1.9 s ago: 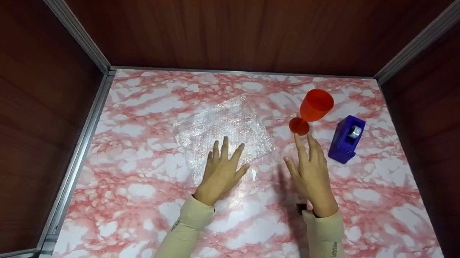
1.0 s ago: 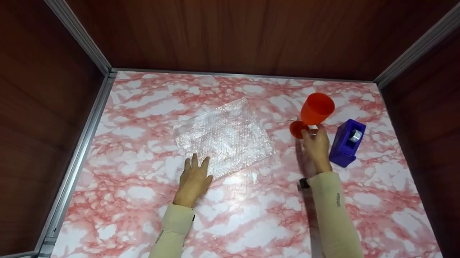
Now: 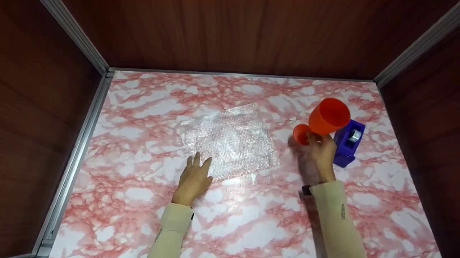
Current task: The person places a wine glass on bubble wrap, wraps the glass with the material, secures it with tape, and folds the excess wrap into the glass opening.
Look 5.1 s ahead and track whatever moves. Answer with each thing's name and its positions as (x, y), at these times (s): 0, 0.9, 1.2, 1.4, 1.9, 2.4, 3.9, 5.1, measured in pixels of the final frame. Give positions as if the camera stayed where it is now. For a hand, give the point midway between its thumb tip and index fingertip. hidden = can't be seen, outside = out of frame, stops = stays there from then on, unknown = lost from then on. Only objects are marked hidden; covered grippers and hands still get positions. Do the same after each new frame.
red plastic wine glass: (322, 123) (318, 153) (313, 153) (309, 152) (266, 141) (231, 148) stops
clear bubble wrap sheet: (231, 143) (254, 161) (258, 163) stops
left hand: (215, 165) (237, 178) (239, 180) (238, 180) (229, 173) (217, 172) (224, 140) (230, 143)
right hand: (313, 130) (313, 158) (308, 159) (303, 160) (264, 157) (234, 164) (230, 165) (238, 147)

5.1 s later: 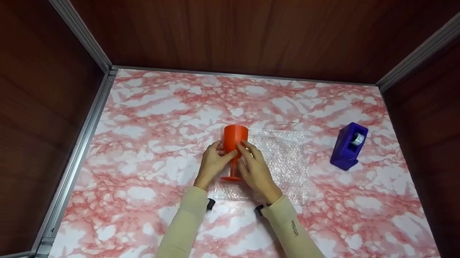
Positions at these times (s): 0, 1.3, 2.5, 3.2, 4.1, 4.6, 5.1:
red plastic wine glass: (234, 150) (244, 152) (247, 154) (251, 154) (253, 155) (256, 155) (252, 155)
left hand: (233, 144) (238, 143) (246, 144) (252, 144) stops
right hand: (242, 148) (257, 148) (260, 148) (256, 151) (261, 151) stops

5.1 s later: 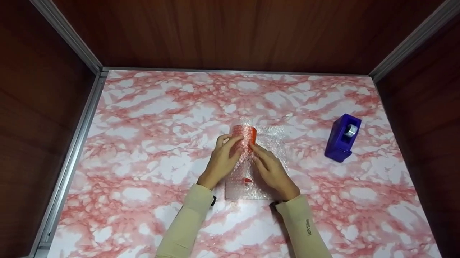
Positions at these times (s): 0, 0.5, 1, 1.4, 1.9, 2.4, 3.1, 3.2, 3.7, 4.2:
right hand: (255, 149) (257, 148) (259, 149) (258, 149) (260, 149) (261, 149) (259, 150) (259, 149) (263, 147) (265, 147)

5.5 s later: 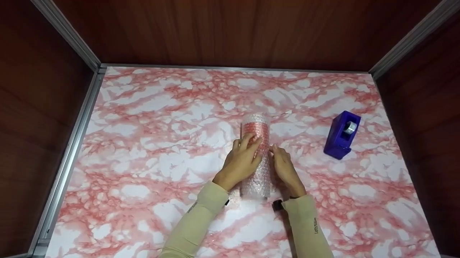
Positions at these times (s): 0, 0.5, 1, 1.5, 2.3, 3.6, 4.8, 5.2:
left hand: (265, 143) (265, 143) (264, 142) (263, 143) (253, 146) (256, 144) (263, 143) (262, 143)
right hand: (273, 143) (278, 141) (278, 142) (277, 143) (271, 146) (259, 155) (346, 134) (355, 140)

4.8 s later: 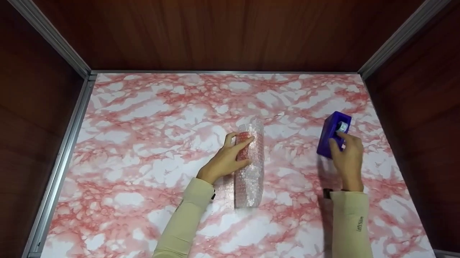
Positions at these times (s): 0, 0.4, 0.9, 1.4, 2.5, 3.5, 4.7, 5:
strip of clear tape: hidden hidden hidden (341, 139) (339, 149) (335, 152) (307, 153) (295, 152)
right hand: (338, 135) (347, 140) (343, 140) (347, 137) (346, 148) (337, 151) (310, 151) (299, 148)

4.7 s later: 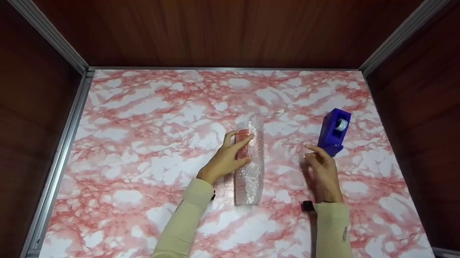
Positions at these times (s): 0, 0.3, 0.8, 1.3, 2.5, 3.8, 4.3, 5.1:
red plastic wine glass: (249, 153) (249, 153) (249, 154) (249, 154) (250, 154) (250, 155) (258, 140) (265, 145)
clear bubble wrap sheet: (249, 160) (249, 160) (249, 160) (250, 161) (250, 161) (251, 162) (257, 147) (263, 151)
strip of clear tape: (306, 151) (294, 150) (269, 152) (251, 147) hidden hidden hidden hidden
left hand: (255, 144) (256, 144) (257, 144) (258, 143) (257, 144) (246, 138) (251, 134) (257, 142)
right hand: (310, 148) (298, 146) (272, 146) (253, 145) (258, 139) (257, 140) (265, 137) (269, 143)

